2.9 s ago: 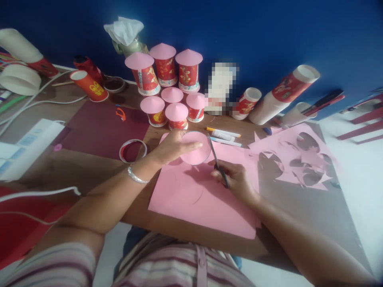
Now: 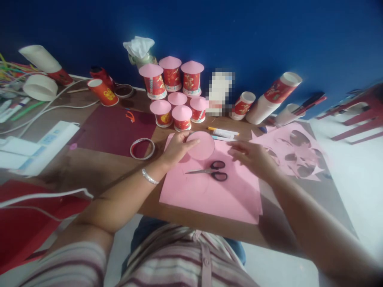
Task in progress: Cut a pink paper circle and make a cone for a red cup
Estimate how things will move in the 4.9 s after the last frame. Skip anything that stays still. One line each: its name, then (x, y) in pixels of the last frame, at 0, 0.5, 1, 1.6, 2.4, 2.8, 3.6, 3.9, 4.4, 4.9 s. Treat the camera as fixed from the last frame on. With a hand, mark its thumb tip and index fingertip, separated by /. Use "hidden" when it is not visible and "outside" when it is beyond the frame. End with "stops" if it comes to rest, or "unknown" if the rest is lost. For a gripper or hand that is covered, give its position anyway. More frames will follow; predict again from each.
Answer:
pink paper circle: (200, 145) (208, 143) (209, 143) (209, 140) (207, 147) (202, 147) (197, 142) (196, 141) (198, 146) (197, 147)
black-handled scissors: (208, 171) (208, 171) (208, 171) (208, 171) (208, 171) (208, 171) (206, 172) (226, 155) (221, 148) (219, 151)
left hand: (203, 141)/(199, 141) (191, 128)/(189, 123) (196, 132)/(196, 140) (201, 137)/(198, 133) (204, 145)/(200, 136) (206, 144)/(203, 145) (201, 138)/(198, 142) (199, 138)/(197, 140) (201, 143)/(200, 144) (201, 143)/(201, 143)
right hand: (227, 149)/(227, 147) (214, 149)/(217, 158) (215, 148)/(220, 157) (221, 148)/(219, 149) (212, 149)/(216, 156) (208, 156)/(211, 163) (220, 169)/(209, 167) (227, 160)/(219, 154) (217, 158)/(211, 146) (216, 159)/(209, 151)

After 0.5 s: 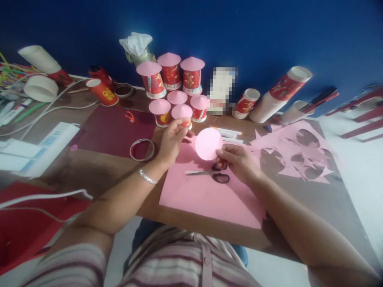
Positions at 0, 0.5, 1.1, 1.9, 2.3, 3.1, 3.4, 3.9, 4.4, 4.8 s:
pink paper circle: (209, 144) (210, 144) (210, 141) (208, 148) (203, 148) (197, 143) (196, 142) (199, 147) stops
black-handled scissors: (209, 172) (209, 172) (209, 172) (209, 172) (209, 172) (207, 174) (228, 157) (223, 150) (220, 152) (219, 153)
left hand: (192, 128)/(189, 123) (197, 132)/(196, 141) (202, 138)/(199, 134) (205, 146)/(201, 137) (207, 145)/(204, 146) (202, 139)/(199, 142) (199, 139)/(198, 140) (202, 144)/(201, 145) stops
right hand: (216, 151)/(219, 159) (216, 149)/(222, 159) (223, 149)/(220, 150) (214, 151)/(217, 157) (209, 158)/(212, 165) (222, 171)/(211, 169) (229, 162)/(221, 155) (219, 160)/(213, 147) (217, 162)/(211, 151) (216, 162)/(210, 153)

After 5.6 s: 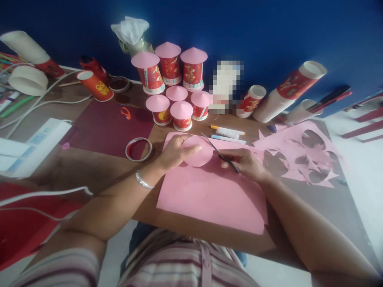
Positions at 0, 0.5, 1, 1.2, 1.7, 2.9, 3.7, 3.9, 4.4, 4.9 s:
pink paper circle: (198, 151) (198, 151) (196, 146) (196, 146) (204, 152) (202, 143) (197, 135) stops
black-handled scissors: (221, 155) (221, 156) (223, 151) (221, 150) (224, 147) (227, 146) (216, 158) stops
left hand: (204, 150)/(204, 146) (204, 149)/(201, 147) (202, 140)/(201, 141) (202, 141)/(201, 141) (211, 148)/(192, 155) (204, 144)/(200, 145) (198, 136)/(194, 139) (198, 136)/(193, 140) (198, 136)/(196, 134) (198, 137)/(196, 134)
right hand: (219, 166)/(211, 153) (219, 166)/(211, 154) (221, 159)/(211, 151) (220, 159)/(210, 152) (213, 158)/(215, 149) (217, 154)/(216, 144) (213, 167)/(206, 156) (214, 166)/(206, 156) (219, 162)/(209, 153) (223, 161)/(210, 153)

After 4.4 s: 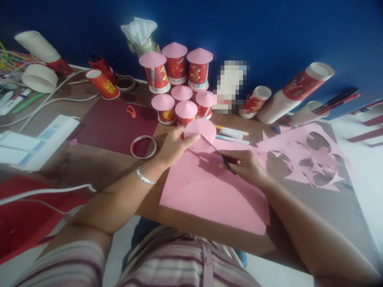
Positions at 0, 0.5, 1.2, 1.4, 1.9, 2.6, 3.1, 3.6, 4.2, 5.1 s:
pink paper circle: (200, 134) (201, 134) (199, 131) (195, 126) (198, 128) (209, 141) (209, 150) (212, 158) (211, 161) (206, 156)
black-handled scissors: (221, 154) (220, 154) (219, 153) (219, 152) (224, 152) (231, 166) (231, 166) (231, 166) (231, 166) (228, 162)
left hand: (202, 135)/(200, 133) (203, 136)/(200, 133) (201, 132)/(199, 131) (194, 124)/(193, 130) (198, 131)/(195, 127) (206, 138)/(202, 143) (210, 143)/(199, 151) (217, 154)/(201, 159) (217, 148)/(204, 159) (208, 144)/(202, 146)
right hand: (222, 161)/(212, 152) (226, 161)/(214, 152) (226, 162)/(213, 156) (226, 160)/(219, 153) (231, 157)/(227, 150) (233, 154)/(235, 155) (218, 154)/(225, 160) (216, 155)/(224, 158) (218, 155)/(223, 149) (222, 160)/(216, 161)

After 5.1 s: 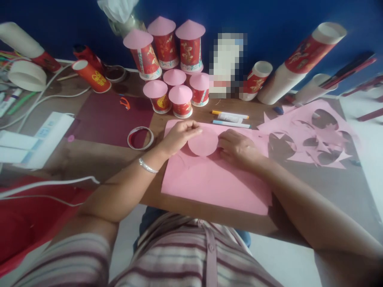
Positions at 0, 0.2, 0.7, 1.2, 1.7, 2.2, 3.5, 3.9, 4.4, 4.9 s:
pink paper circle: (203, 141) (203, 141) (212, 145) (209, 139) (205, 142) stops
black-handled scissors: (227, 146) (226, 146) (255, 149) stops
white glue stick: (230, 118) (230, 118) (230, 118) (230, 118) (230, 118) (230, 118) (221, 131) (222, 130) (228, 117) (215, 132)
left hand: (205, 129)/(200, 132) (208, 131)/(200, 133) (212, 138)/(209, 122) (205, 132)/(206, 127) (200, 138)/(205, 127) (200, 134)/(206, 129) (206, 133)/(210, 121) (213, 140)/(211, 132) (196, 128)/(198, 123) (207, 140)/(208, 122)
right hand: (221, 146)/(215, 148) (235, 145)/(226, 145) (216, 142)/(218, 145) (230, 137)/(224, 141) (237, 129)/(235, 133) (242, 121)/(241, 128) (224, 132)/(221, 128) (224, 129)/(220, 129) (243, 113)/(235, 119) (222, 129)/(221, 129)

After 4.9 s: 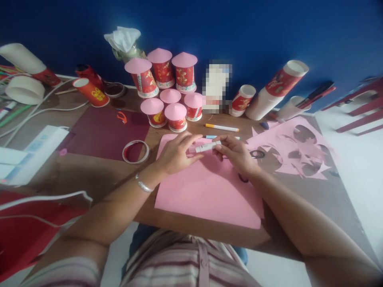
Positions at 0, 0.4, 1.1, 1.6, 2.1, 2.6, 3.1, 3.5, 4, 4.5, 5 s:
white glue stick: (208, 147) (220, 133) (222, 132) (211, 143) (208, 148) (208, 149) (209, 148) (209, 149) (211, 149) (211, 145) (228, 138)
left hand: (201, 154)/(201, 137) (195, 153)/(194, 149) (202, 134)/(205, 127) (211, 147)/(208, 140) (212, 150)/(206, 147) (213, 152)/(206, 149) (213, 151)/(206, 149) (213, 151)/(205, 151) (216, 152)/(209, 149) (216, 149)/(209, 145) (198, 164)/(198, 155)
right hand: (214, 145)/(213, 144) (227, 131)/(228, 132) (230, 130)/(230, 131) (217, 142)/(215, 142) (219, 145)/(219, 151) (220, 143)/(218, 151) (220, 142)/(221, 154) (220, 140)/(223, 156) (220, 139)/(224, 156) (217, 147)/(214, 145) (231, 136)/(230, 134)

